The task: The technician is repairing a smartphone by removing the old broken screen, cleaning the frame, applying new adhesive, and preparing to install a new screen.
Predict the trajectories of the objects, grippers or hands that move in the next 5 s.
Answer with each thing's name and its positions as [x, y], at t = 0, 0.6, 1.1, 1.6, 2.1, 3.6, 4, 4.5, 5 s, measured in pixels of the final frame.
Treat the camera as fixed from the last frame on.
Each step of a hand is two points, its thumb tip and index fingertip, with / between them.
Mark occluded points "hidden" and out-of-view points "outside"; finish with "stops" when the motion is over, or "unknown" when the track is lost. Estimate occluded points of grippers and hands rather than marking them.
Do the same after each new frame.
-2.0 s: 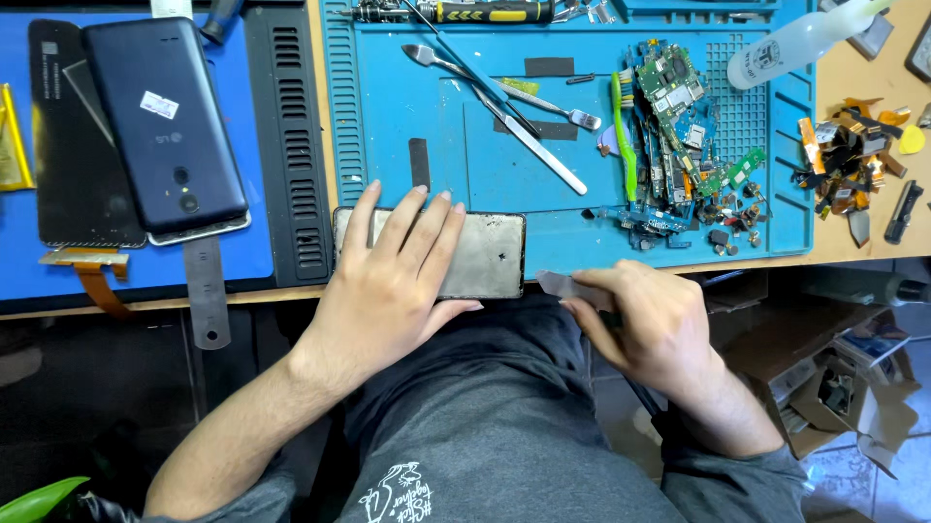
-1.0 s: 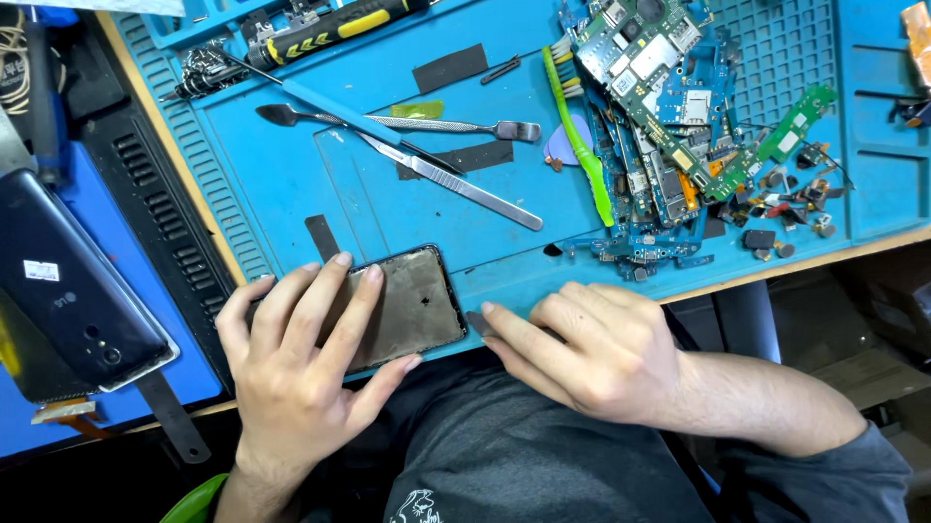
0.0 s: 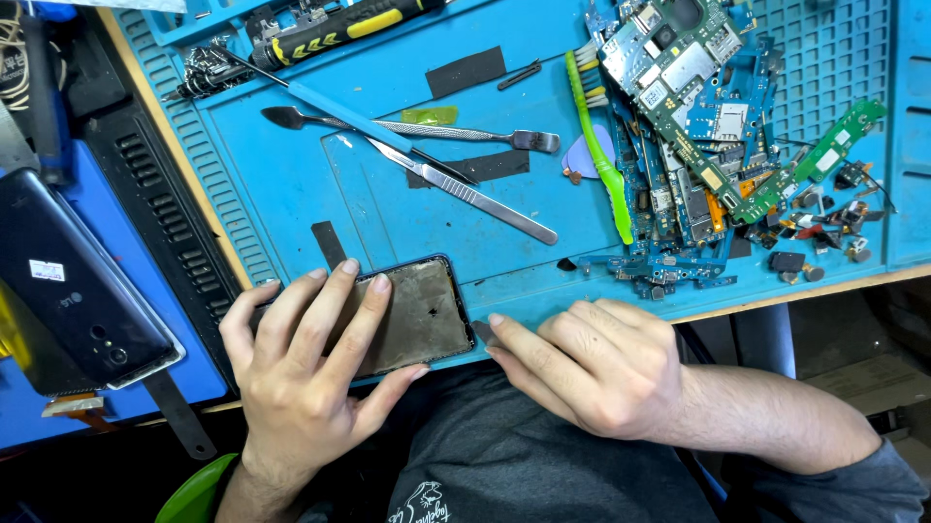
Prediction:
smartphone frame with metallic screen backing: [370, 323] [369, 323] [368, 323] [365, 330] [357, 343] [351, 347] [352, 352] outside outside
flat metal pry blade: [490, 336] [494, 333] [496, 332] [511, 333] [486, 319] [482, 322] [484, 300] [458, 343] [419, 408]
left hand: [425, 365]/[385, 283] [423, 363]/[385, 285] [424, 362]/[384, 284] [423, 364]/[378, 288] [421, 378]/[384, 305] [418, 384]/[356, 298] [420, 386]/[354, 306] outside/[333, 476] outside/[384, 496]
right hand: [490, 344]/[495, 317] [484, 346]/[495, 314] [483, 339]/[493, 314] [494, 342]/[495, 319] [482, 322]/[511, 343] [477, 316]/[508, 339] [482, 317]/[507, 302] [484, 286]/[418, 255] [454, 417]/[495, 441]

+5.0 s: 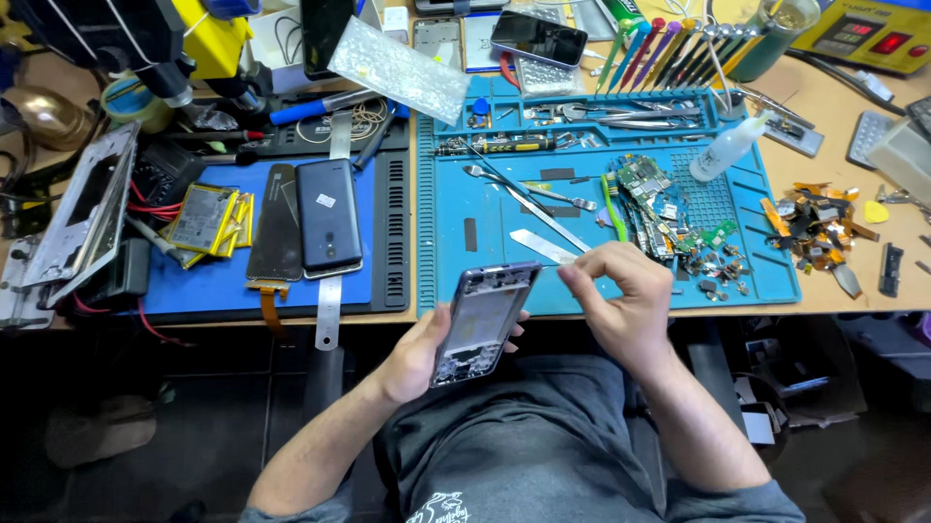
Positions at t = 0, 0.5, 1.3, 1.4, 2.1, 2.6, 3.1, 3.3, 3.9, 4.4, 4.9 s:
smartphone frame with metallic screen backing: [480, 323] [430, 295] [420, 295] [418, 294] [459, 287] [471, 269] stops
double-ended metal spudger: [531, 187] [531, 187] [528, 189] [528, 188] [640, 155] [593, 256] [594, 268] [595, 268] [595, 266] [593, 265] [584, 255]
left hand: [442, 307]/[513, 301] [375, 263]/[465, 269] [367, 246]/[469, 275] [366, 248]/[466, 269] [475, 273]/[450, 204] [491, 238]/[448, 216] [494, 233]/[443, 215] stops
right hand: [558, 264]/[573, 291] [559, 229]/[573, 233] [549, 214]/[553, 191] [553, 213]/[554, 187] [599, 193]/[615, 169] [556, 271]/[578, 259] [558, 278]/[586, 278] [556, 279]/[582, 279] [539, 282]/[581, 275] [540, 282]/[579, 276] [520, 277]/[558, 267]

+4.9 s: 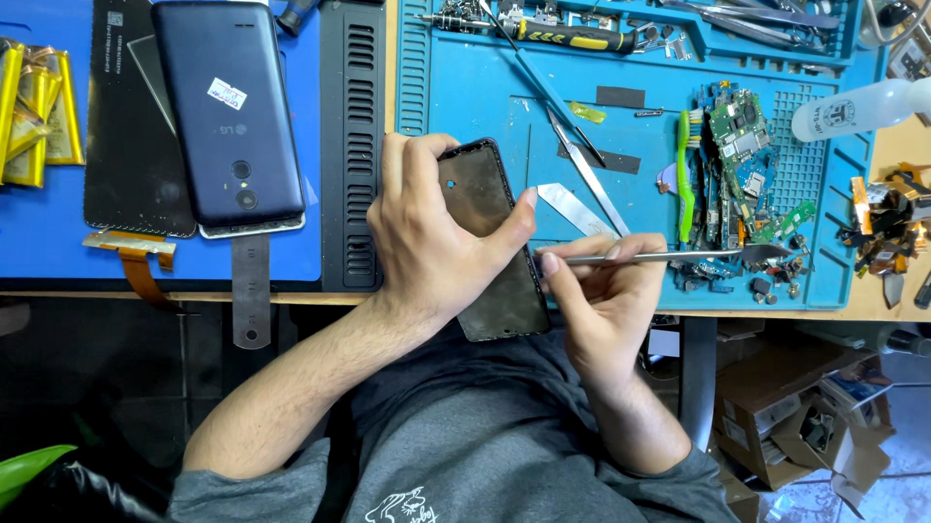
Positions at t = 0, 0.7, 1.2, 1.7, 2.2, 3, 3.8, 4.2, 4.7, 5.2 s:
smartphone frame with metallic screen backing: [492, 241] [492, 244] [491, 243] [492, 241] [460, 227] [476, 217] [476, 205] [470, 207] stops
double-ended metal spudger: [662, 257] [675, 207] [704, 293] [639, 195] [613, 209] [672, 322] [646, 288] [593, 237] [558, 226] [568, 216]
left hand: [532, 193]/[451, 151] [536, 196]/[454, 150] [533, 196]/[455, 153] [543, 198]/[464, 148] [422, 171]/[426, 116] [459, 335]/[544, 268] [484, 324]/[564, 242] [499, 330]/[529, 198] stops
right hand: [551, 260]/[612, 260] [590, 265]/[602, 237] [605, 286]/[643, 268] [602, 271]/[606, 235] [656, 267]/[639, 246] [676, 332]/[676, 318] [666, 275]/[637, 277] [567, 238]/[596, 234] [527, 235]/[587, 215] [552, 238]/[580, 205]

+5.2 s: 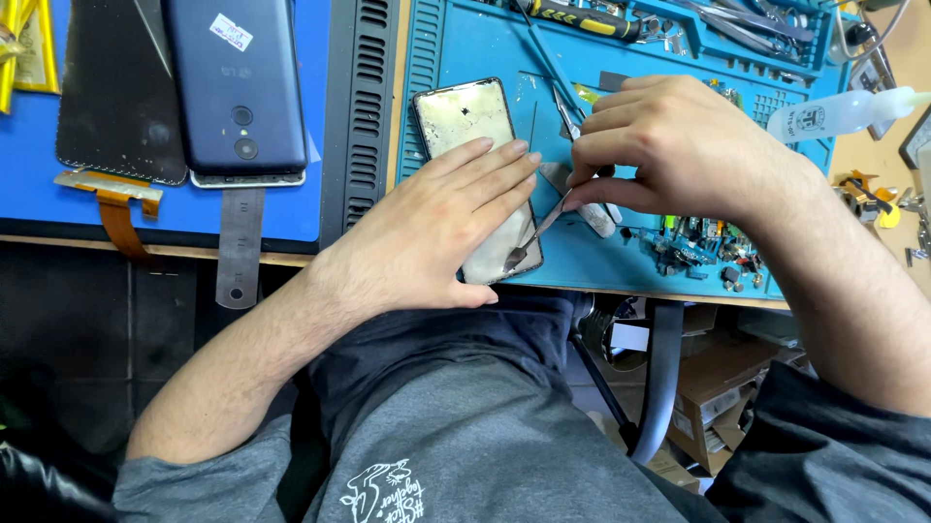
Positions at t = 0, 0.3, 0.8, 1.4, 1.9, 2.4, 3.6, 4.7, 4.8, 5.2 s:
smartphone frame with metallic screen backing: [477, 180] [477, 182] [478, 183] [486, 179] [498, 177] [510, 177] [525, 182] [524, 178] [525, 177] [539, 183]
double-ended metal spudger: [577, 190] [590, 199] [606, 222] [607, 225] [645, 284] [639, 286] [631, 299] [641, 315] [639, 316] [647, 319]
left hand: [493, 302]/[536, 177] [493, 305]/[538, 176] [494, 300]/[539, 178] [501, 276]/[501, 223] [503, 282]/[508, 259] [518, 280]/[515, 262] [530, 276]/[523, 252] [541, 263]/[523, 249] [543, 264]/[522, 252] [554, 261]/[531, 254]
right hand: [560, 211]/[589, 180] [573, 217]/[600, 197] [591, 235]/[614, 216] [588, 236]/[620, 216] [636, 281]/[680, 288] [621, 276]/[662, 305] [610, 290]/[652, 319] [630, 308]/[642, 332] [629, 311]/[639, 337] [641, 319]/[651, 346]

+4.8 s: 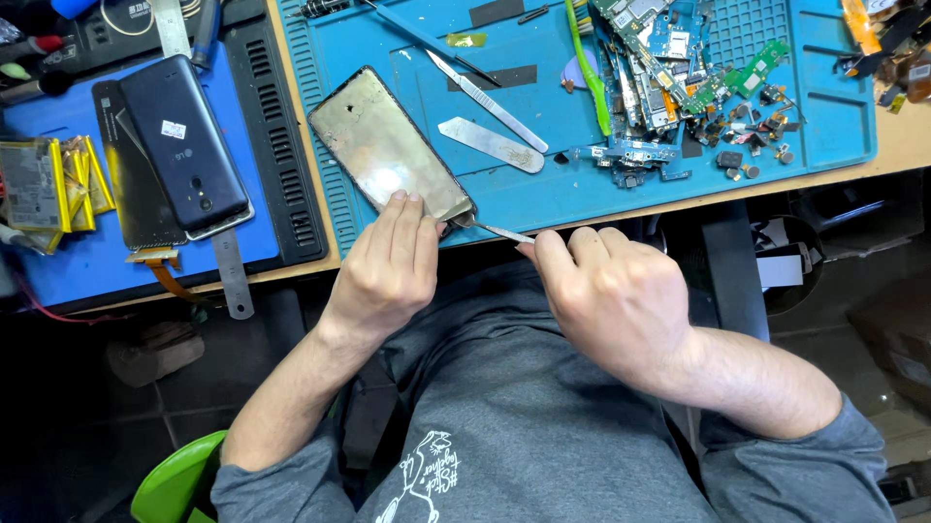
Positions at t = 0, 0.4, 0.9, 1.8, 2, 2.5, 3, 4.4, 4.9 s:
smartphone frame with metallic screen backing: [391, 153] [389, 154] [375, 162] [405, 145] [408, 145] [407, 149] [411, 143] [365, 146] [398, 159]
double-ended metal spudger: [553, 247] [552, 247] [564, 205] [561, 245] [561, 245] [567, 232] [568, 230] [485, 113] [485, 113]
left hand: [442, 224]/[427, 219] [435, 219]/[420, 219] [409, 186]/[381, 216] [468, 206]/[453, 204] [468, 203]/[453, 202] [467, 202]/[452, 203] [466, 201]/[453, 202] [378, 180]/[373, 183] [416, 186]/[410, 195]
right hand: [536, 245]/[564, 269] [540, 250]/[569, 275] [506, 199]/[608, 262] [552, 242]/[571, 251] [551, 239]/[567, 252] [553, 228]/[582, 253] [556, 228]/[578, 245] [684, 12]/[688, 12] outside

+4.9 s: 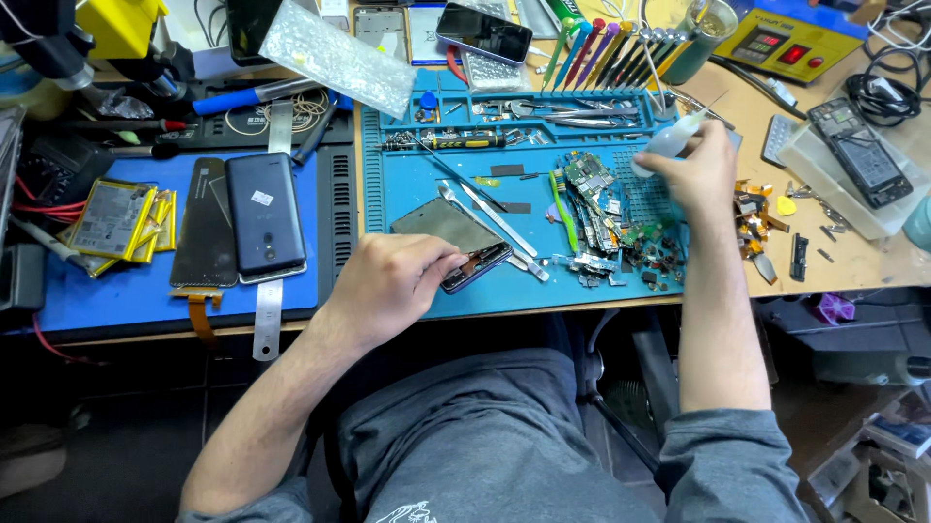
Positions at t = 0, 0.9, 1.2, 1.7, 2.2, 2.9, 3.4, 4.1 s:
translucent squeeze bottle with needle tip: [668, 144] [626, 173] [579, 201] [562, 214] [563, 231] [571, 233] [565, 237] [564, 242]
right hand: [633, 158]/[682, 130] [632, 193]/[613, 136] [582, 215]/[578, 175] [547, 224]/[560, 199] [537, 240]/[567, 223] [550, 242]/[577, 222] [537, 244]/[568, 227] [537, 248]/[566, 233]

